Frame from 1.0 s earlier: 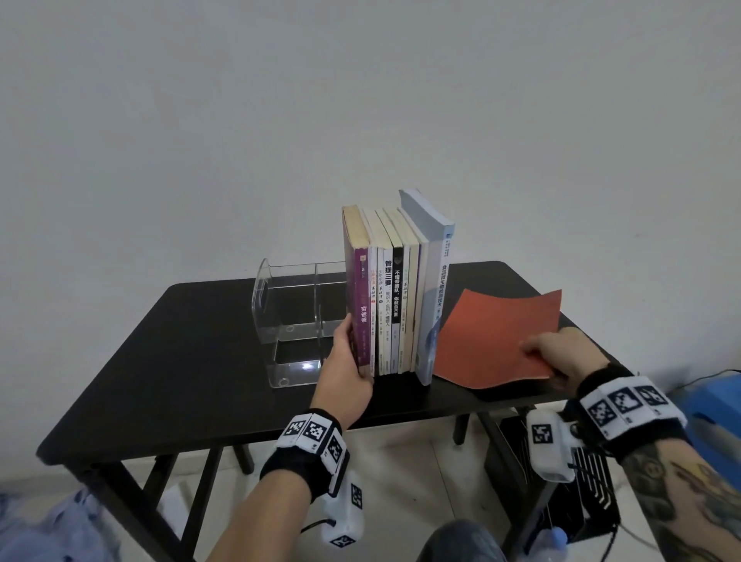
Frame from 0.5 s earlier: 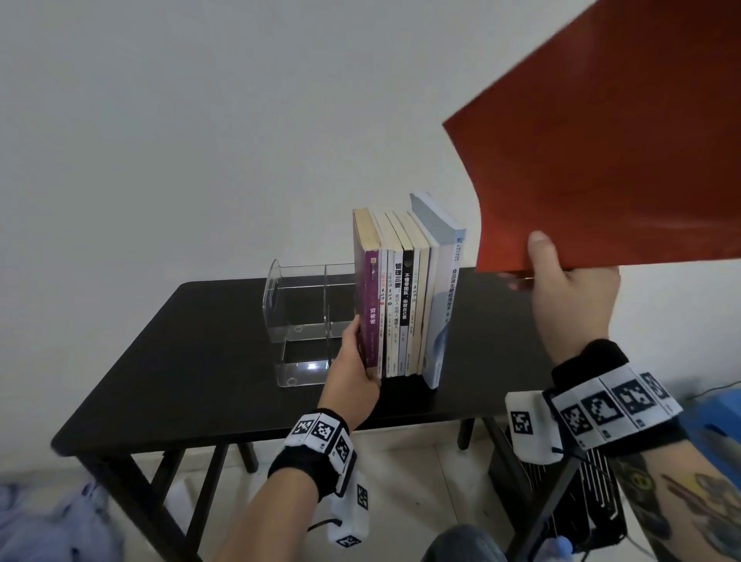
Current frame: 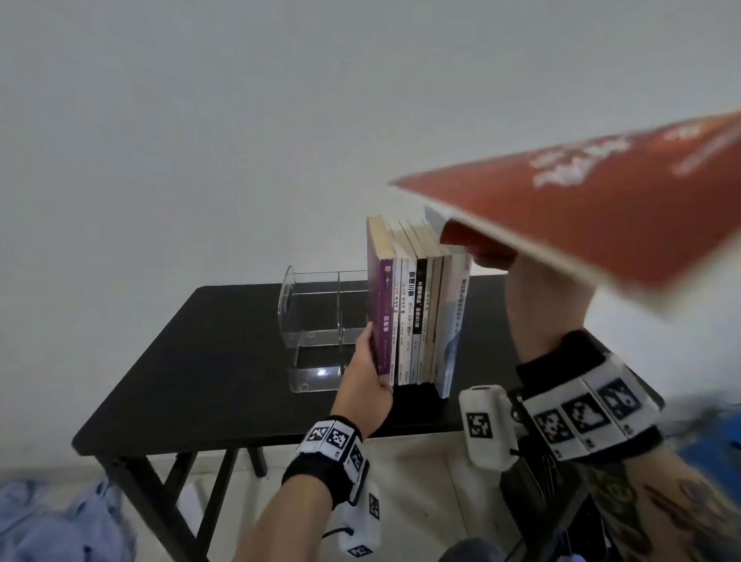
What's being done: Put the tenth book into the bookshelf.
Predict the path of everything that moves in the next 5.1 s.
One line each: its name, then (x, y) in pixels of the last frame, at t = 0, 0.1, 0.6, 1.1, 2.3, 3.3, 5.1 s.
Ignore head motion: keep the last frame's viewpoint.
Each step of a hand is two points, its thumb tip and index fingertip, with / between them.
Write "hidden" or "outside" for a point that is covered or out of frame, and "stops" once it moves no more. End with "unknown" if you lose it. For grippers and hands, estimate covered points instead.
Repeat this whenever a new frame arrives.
thin red book: (602, 203) (572, 119) (366, 208) (368, 246) (368, 278) (354, 281) (193, 255)
clear acrylic bookshelf: (326, 328) (326, 328) (326, 328) (326, 328) (326, 328) (326, 328) (189, 286)
row of books: (417, 306) (417, 306) (417, 306) (417, 306) (417, 306) (417, 306) (265, 262)
left hand: (393, 378)/(374, 319) (392, 378)/(375, 318) (408, 363)/(372, 358) (415, 366)/(377, 317) (399, 349)/(381, 313) (374, 370)/(343, 322) (218, 285)/(172, 267)
right hand: (487, 211)/(489, 227) (482, 208)/(463, 235) (375, 289)/(375, 257) (375, 315)/(406, 255) (367, 361)/(398, 303) (390, 357)/(465, 298) (303, 296)/(308, 274)

